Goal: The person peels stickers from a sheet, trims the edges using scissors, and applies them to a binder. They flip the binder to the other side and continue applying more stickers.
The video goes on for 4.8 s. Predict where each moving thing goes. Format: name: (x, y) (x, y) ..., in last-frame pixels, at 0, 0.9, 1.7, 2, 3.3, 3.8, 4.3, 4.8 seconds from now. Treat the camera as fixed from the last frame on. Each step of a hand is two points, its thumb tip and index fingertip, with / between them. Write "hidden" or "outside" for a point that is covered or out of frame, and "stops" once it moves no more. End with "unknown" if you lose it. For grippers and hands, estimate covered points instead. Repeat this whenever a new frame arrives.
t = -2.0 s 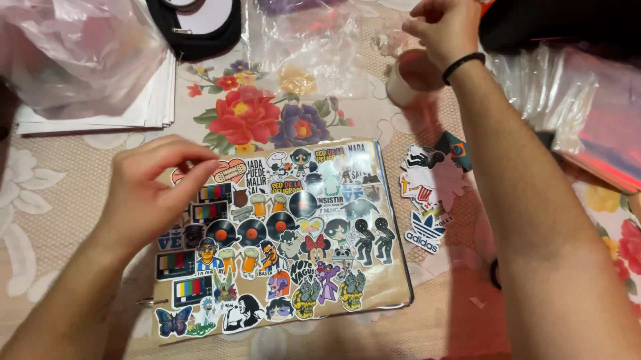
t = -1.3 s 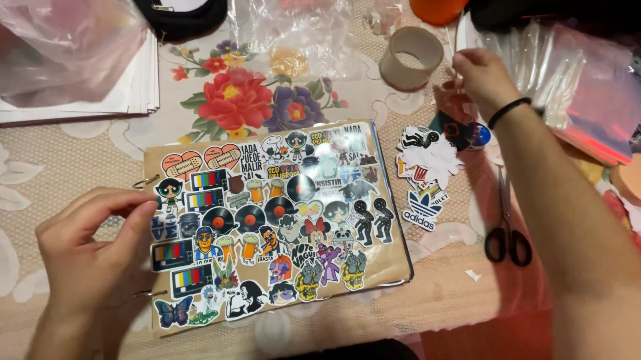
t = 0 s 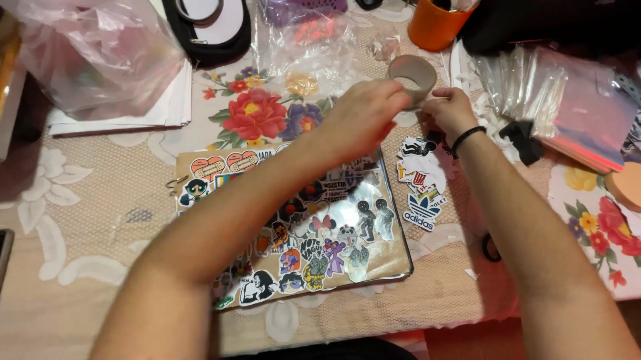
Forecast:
strip of clear tape: hidden (447, 101) (352, 222) (346, 255) (366, 280) (373, 344) stops
left hand: (393, 123)/(402, 103) (411, 86)/(412, 61) (317, 229)/(315, 218) (320, 268)/(313, 259) (269, 291)/(249, 267) outside outside outside
right hand: (419, 107)/(433, 95) (444, 122)/(457, 97) (400, 227)/(402, 187) (370, 266)/(369, 237) (412, 273)/(413, 273) (416, 313)/(405, 311) (417, 303)/(407, 302) (406, 317)/(399, 315)

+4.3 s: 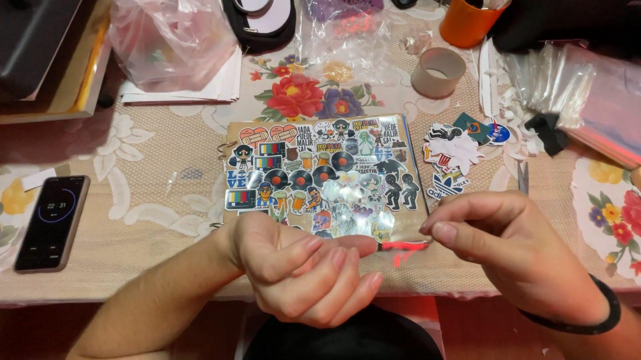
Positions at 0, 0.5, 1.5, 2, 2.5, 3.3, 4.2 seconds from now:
left hand: (363, 236)/(375, 277) (379, 254)/(379, 267) (386, 239)/(386, 222) (385, 240)/(385, 236) (383, 238)/(380, 235) (380, 272)/(385, 242) (398, 253)/(391, 239)
right hand: (437, 231)/(428, 234) (428, 239)/(421, 242) (424, 248)/(420, 242) (426, 246)/(423, 242) (432, 258)/(418, 249) (444, 267)/(430, 254) (428, 243)/(433, 228)

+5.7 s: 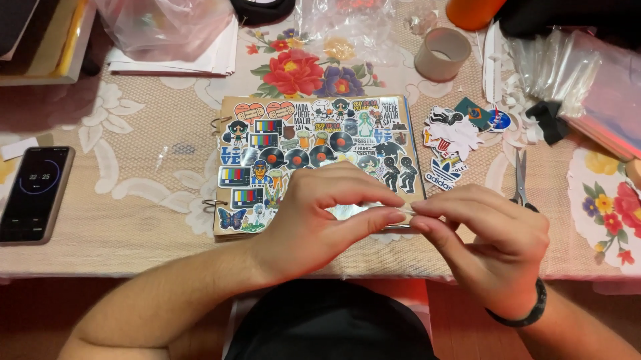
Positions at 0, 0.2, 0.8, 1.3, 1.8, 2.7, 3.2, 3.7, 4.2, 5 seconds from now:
black-handled scissors: (521, 190) (521, 190) (519, 195) (452, 257) (423, 251) (455, 244) (487, 226) (489, 227) (420, 264) (409, 253)
strip of clear tape: (407, 211) (405, 206) (391, 210) (415, 215) (412, 224) (408, 218) (412, 238) (412, 229) (408, 214) (401, 207)
left hand: (403, 216)/(403, 206) (391, 208)/(393, 202) (382, 206)/(382, 204) (402, 214)/(406, 211) (403, 222)/(407, 218) (394, 224)/(402, 220) (408, 247)/(413, 230) (401, 234)/(403, 221) (391, 217)/(392, 206) (387, 211)/(387, 200)
right hand: (416, 219)/(420, 210) (490, 191)/(493, 151) (518, 226)/(528, 225) (421, 310)/(430, 268) (388, 272)/(401, 253) (471, 284)/(434, 277) (418, 242)/(436, 247) (423, 239)/(442, 242) (377, 288)/(401, 280) (369, 274)/(393, 272)

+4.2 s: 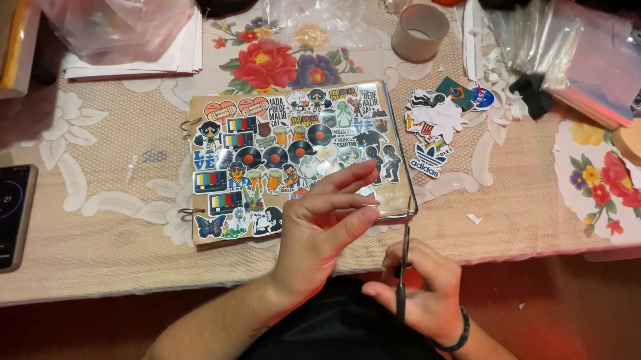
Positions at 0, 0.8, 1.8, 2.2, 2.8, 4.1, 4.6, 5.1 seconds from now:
black-handled scissors: (404, 266) (393, 254) (424, 255) (429, 249) (381, 260) (421, 262) (419, 257) (437, 238)
strip of clear tape: (391, 210) (383, 202) hidden hidden (371, 210) hidden hidden (373, 209)
left hand: (374, 214)/(374, 203) (368, 208)/(368, 196) (302, 189)/(365, 169) (304, 186)/(357, 168) (360, 216)/(359, 201) (327, 194)/(337, 191) (332, 189)/(340, 188) (369, 217)/(368, 199)
right hand: (365, 288)/(391, 277) (356, 273)/(382, 268) (479, 276)/(438, 291) (480, 272)/(437, 282) (347, 288)/(369, 269) (481, 281)/(439, 297) (479, 288)/(432, 299) (394, 273)/(408, 259)

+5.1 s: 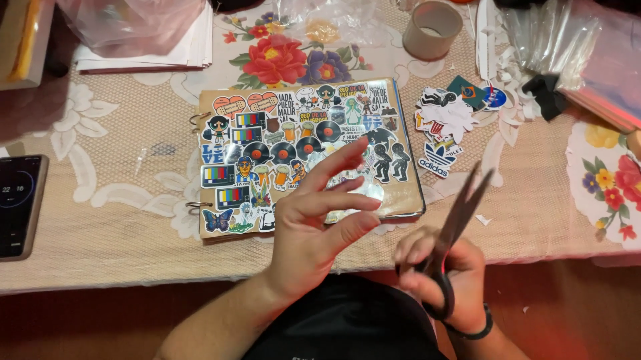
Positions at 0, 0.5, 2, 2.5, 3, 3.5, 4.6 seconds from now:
black-handled scissors: (446, 242) (468, 209) (398, 274) (399, 266) (412, 277) (417, 284) (478, 255)
strip of clear tape: (382, 212) (401, 243) (405, 223) (399, 216) hidden hidden hidden
left hand: (377, 219)/(377, 201) (390, 251)/(397, 229) (391, 223)/(394, 220) (390, 216)/(392, 214) (369, 199)/(387, 174) (380, 225)/(375, 149) (356, 204)/(347, 144)
right hand: (400, 276)/(415, 263) (410, 239)/(429, 238) (361, 291)/(385, 277) (363, 282)/(387, 275) (418, 342)/(397, 313) (478, 341)/(430, 336) (491, 311)/(458, 282)

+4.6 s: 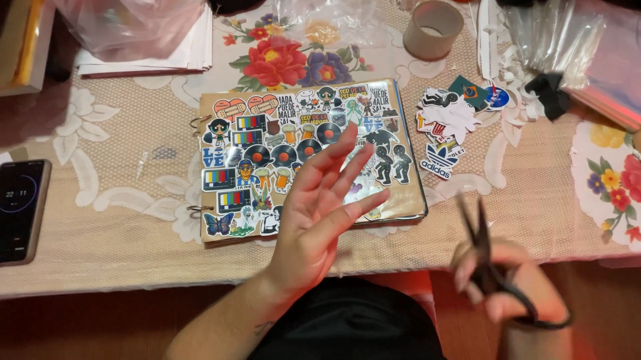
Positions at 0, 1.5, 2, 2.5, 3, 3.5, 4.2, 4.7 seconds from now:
black-handled scissors: (483, 256) (536, 129) stops
black astronaut sticker: (440, 98) (448, 67) (398, 76) stops
white Red Bull sticker: hidden (433, 90) (433, 90) (433, 90) (441, 69) (423, 92) stops
left hand: (359, 206)/(349, 144) (234, 114)/(283, 87) (242, 117)/(289, 92) (240, 119)/(288, 93) (240, 117)/(290, 94) (243, 117)/(291, 94) (237, 115)/(287, 91) (233, 114)/(283, 90)
right hand: (497, 313)/(463, 284) (453, 81)/(460, 73) (433, 74)/(437, 61) (435, 92)/(448, 78) (454, 70)/(453, 69) (434, 87)/(439, 81) (419, 90)/(431, 93) (420, 103)/(434, 96)

